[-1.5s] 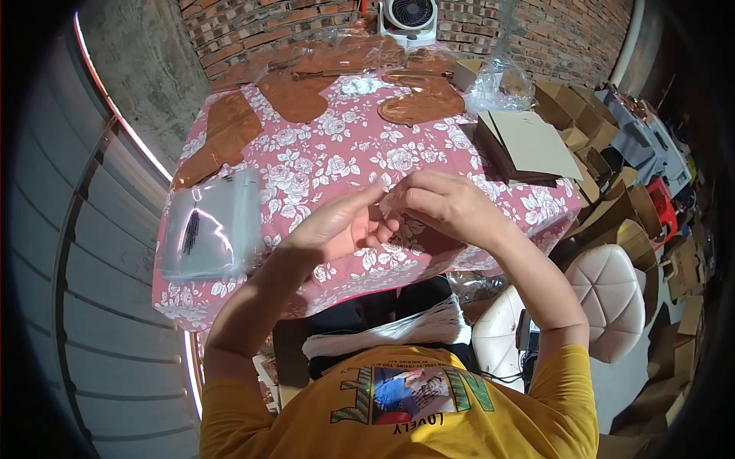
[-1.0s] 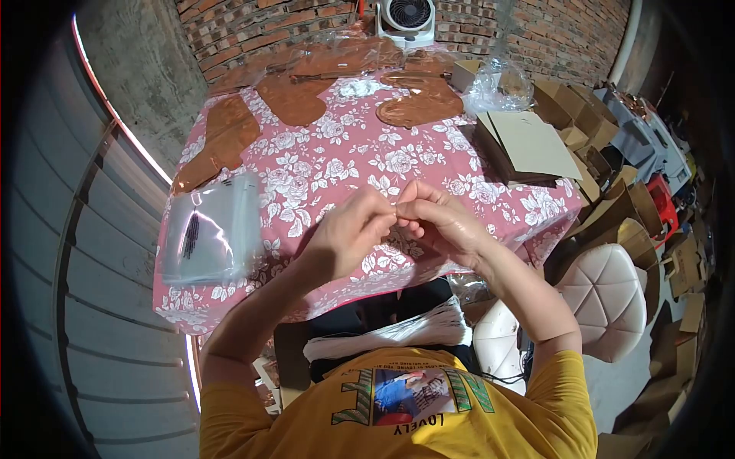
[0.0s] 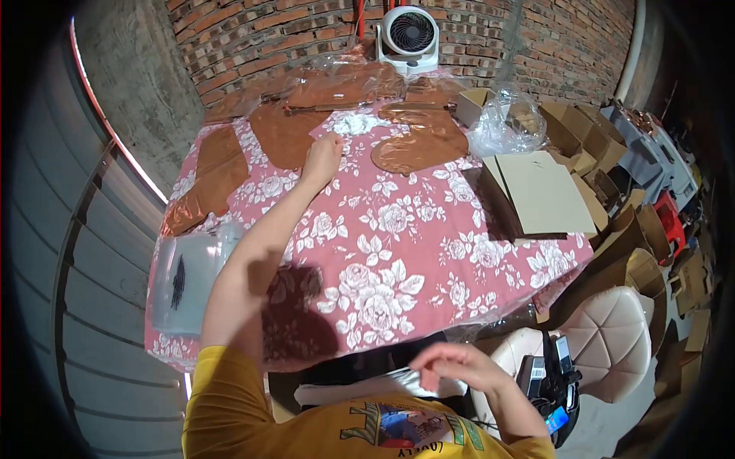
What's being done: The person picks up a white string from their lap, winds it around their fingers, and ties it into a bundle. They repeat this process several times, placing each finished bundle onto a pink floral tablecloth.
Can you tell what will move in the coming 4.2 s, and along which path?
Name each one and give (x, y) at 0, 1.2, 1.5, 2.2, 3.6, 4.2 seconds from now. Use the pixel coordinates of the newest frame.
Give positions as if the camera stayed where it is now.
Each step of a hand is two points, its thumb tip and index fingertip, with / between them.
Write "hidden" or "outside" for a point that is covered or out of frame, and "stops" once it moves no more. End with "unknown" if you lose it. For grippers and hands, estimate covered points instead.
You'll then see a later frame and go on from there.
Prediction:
white string: hidden (420, 366) (386, 375) (390, 369) (397, 370) (416, 336)
left hand: (340, 144)/(339, 144) (361, 337)/(373, 325) (372, 375)/(374, 369) (381, 373)/(380, 373) (389, 364)/(390, 367) (411, 356)/(421, 327)
right hand: (435, 365)/(415, 367) (424, 353)/(422, 349) (397, 374)/(398, 372) (401, 365)/(402, 366) (401, 355)/(381, 365) (434, 340)/(427, 351)

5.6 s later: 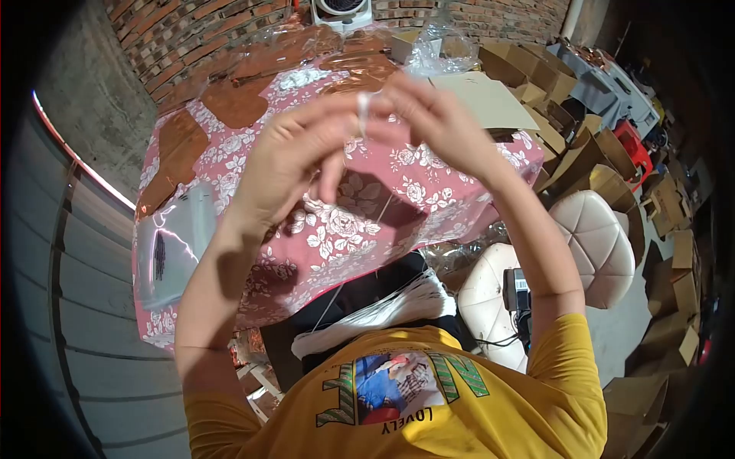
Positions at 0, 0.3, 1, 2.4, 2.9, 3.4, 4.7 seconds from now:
white string: (363, 110) (338, 91) (352, 140) (324, 119) (329, 138) (339, 149) (345, 192)
left hand: (350, 117)/(375, 108) (335, 107)/(359, 93) (298, 104)/(341, 117) (272, 124)/(330, 113) (301, 149)/(337, 139) (322, 163)/(342, 143) (339, 193)/(346, 198)
right hand: (383, 107)/(377, 121) (375, 106)/(371, 108) (364, 103)/(359, 110) (346, 155)/(345, 154) (344, 159)/(345, 157) (357, 156)/(346, 165) (351, 193)/(349, 188)

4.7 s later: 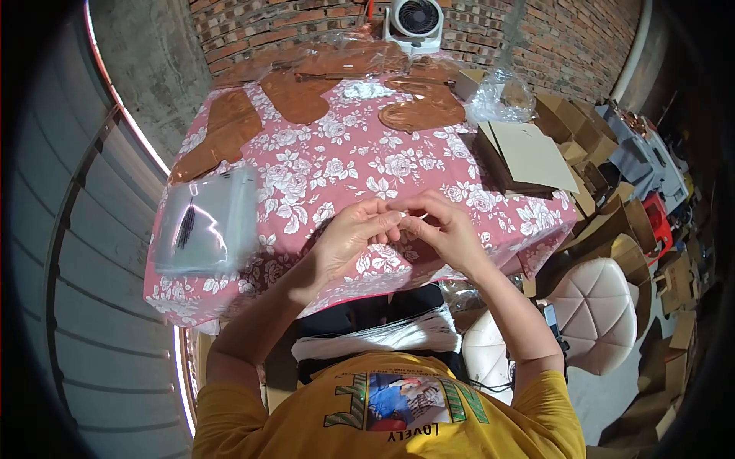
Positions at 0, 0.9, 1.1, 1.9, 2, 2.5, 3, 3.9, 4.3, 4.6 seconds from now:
white string: (401, 216) (404, 219) (411, 255) (344, 82) hidden hidden hidden hidden hidden hidden
white string: hidden hidden hidden hidden hidden (431, 305) (391, 319) (410, 314) (422, 238) (417, 279)
left hand: (395, 215)/(399, 221) (399, 217)/(399, 219) (397, 262)/(395, 261) (341, 81)/(339, 82) (344, 82)/(341, 84) (338, 170)/(346, 163) (384, 310)/(383, 315) (404, 308)/(406, 305) (406, 230)/(406, 228) (415, 266)/(435, 230)
right hand: (407, 218)/(405, 213) (414, 221)/(415, 219) (411, 242)/(406, 244) (448, 297)/(432, 302) (448, 296)/(434, 300) (449, 301)/(447, 300) (401, 316)/(402, 315) (435, 297)/(421, 294) (432, 244)/(423, 256) (428, 244)/(420, 254)

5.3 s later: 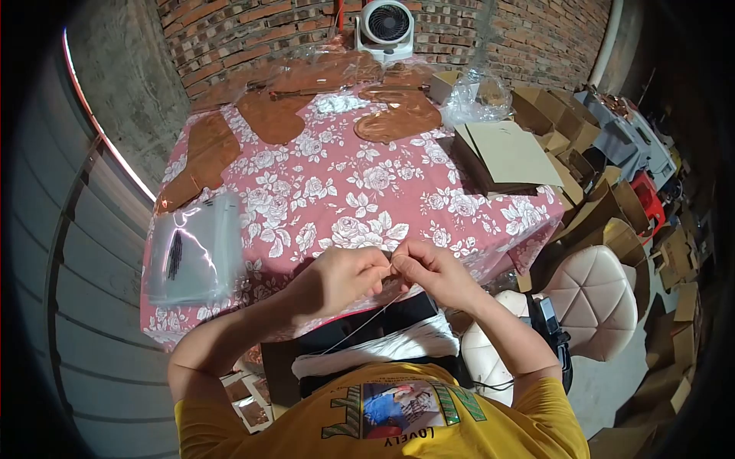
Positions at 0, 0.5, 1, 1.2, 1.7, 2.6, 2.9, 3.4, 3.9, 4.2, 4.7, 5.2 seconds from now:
white string: (390, 273) (378, 223) (379, 191) (373, 210) (391, 236) (382, 237) (364, 222) (362, 224) (354, 202) (357, 202) (369, 226) (377, 251)
left hand: (381, 273)/(383, 274) (370, 222)/(384, 224) (369, 212)/(386, 203) (361, 215)/(388, 205) (362, 224)/(382, 217) (328, 212)/(378, 215) (323, 207)/(373, 224) (315, 194)/(367, 209) (312, 206)/(350, 206) (328, 216)/(352, 200) (357, 226)/(383, 224) (371, 245)/(387, 251)
right hand: (399, 261)/(398, 270) (382, 263)/(372, 275) (383, 262)/(384, 266) (404, 220)/(402, 228) (410, 217)/(405, 227) (400, 206)/(398, 204) (399, 206)/(398, 206) (387, 201)/(386, 202) (371, 226)/(365, 219) (374, 228)/(374, 227) (400, 213)/(382, 199) (397, 252)/(374, 223)

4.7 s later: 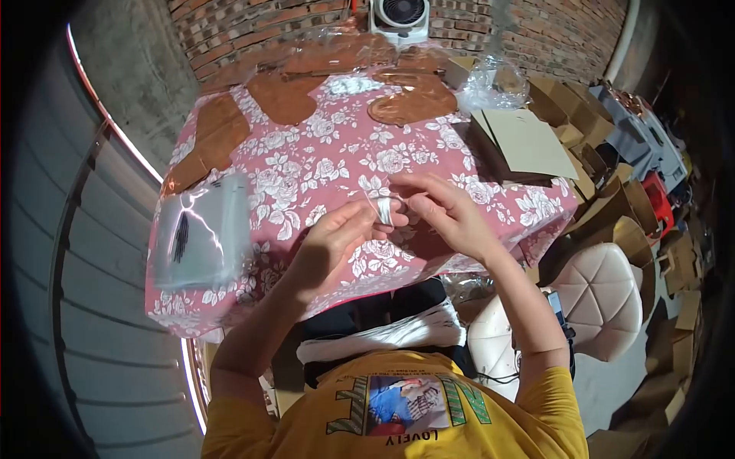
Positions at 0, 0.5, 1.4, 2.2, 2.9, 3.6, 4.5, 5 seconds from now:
white string: (384, 210) (391, 237) (387, 238) (370, 136) hidden hidden hidden hidden
left hand: (372, 210)/(397, 209) (385, 230)/(401, 237) (378, 219)/(399, 237) (363, 150)/(362, 147) (331, 68)/(330, 68) (369, 325)/(370, 321) (371, 312)/(372, 315) (350, 324)/(345, 325)
right hand: (416, 197)/(398, 182) (412, 239)/(389, 208) (411, 258)/(394, 244) (416, 186)/(396, 184) (474, 251)/(456, 262) (400, 315)/(405, 314) (404, 311)/(406, 312) (410, 326)/(409, 323)

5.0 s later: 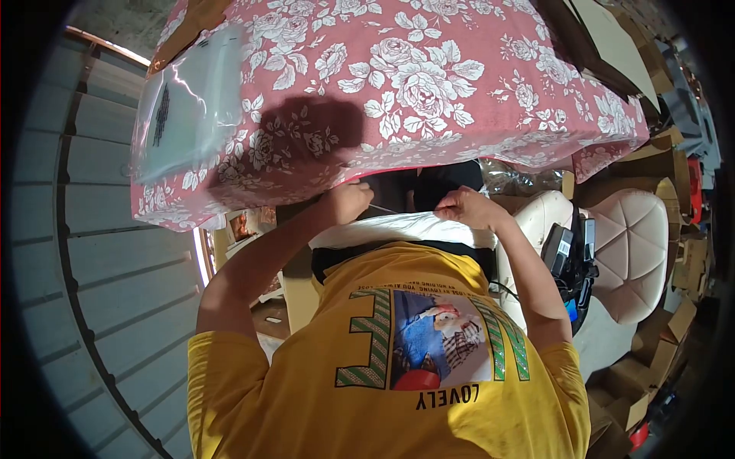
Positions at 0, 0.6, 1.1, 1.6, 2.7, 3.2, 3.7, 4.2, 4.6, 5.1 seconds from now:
white string: (396, 211) (449, 177) (518, 146) (538, 110) (557, 64) outside outside outside outside (459, 7)
left hand: (368, 204)/(363, 204) (437, 167)/(436, 170) (486, 57)/(488, 64) (525, 119)/(521, 137) (524, 46)/(531, 42) outside outside outside outside outside
right hand: (441, 215)/(440, 211) (456, 162)/(421, 172) (532, 142)/(522, 160) (567, 116)/(555, 132) (605, 87)/(567, 100) (573, 13)/(540, 25) unknown

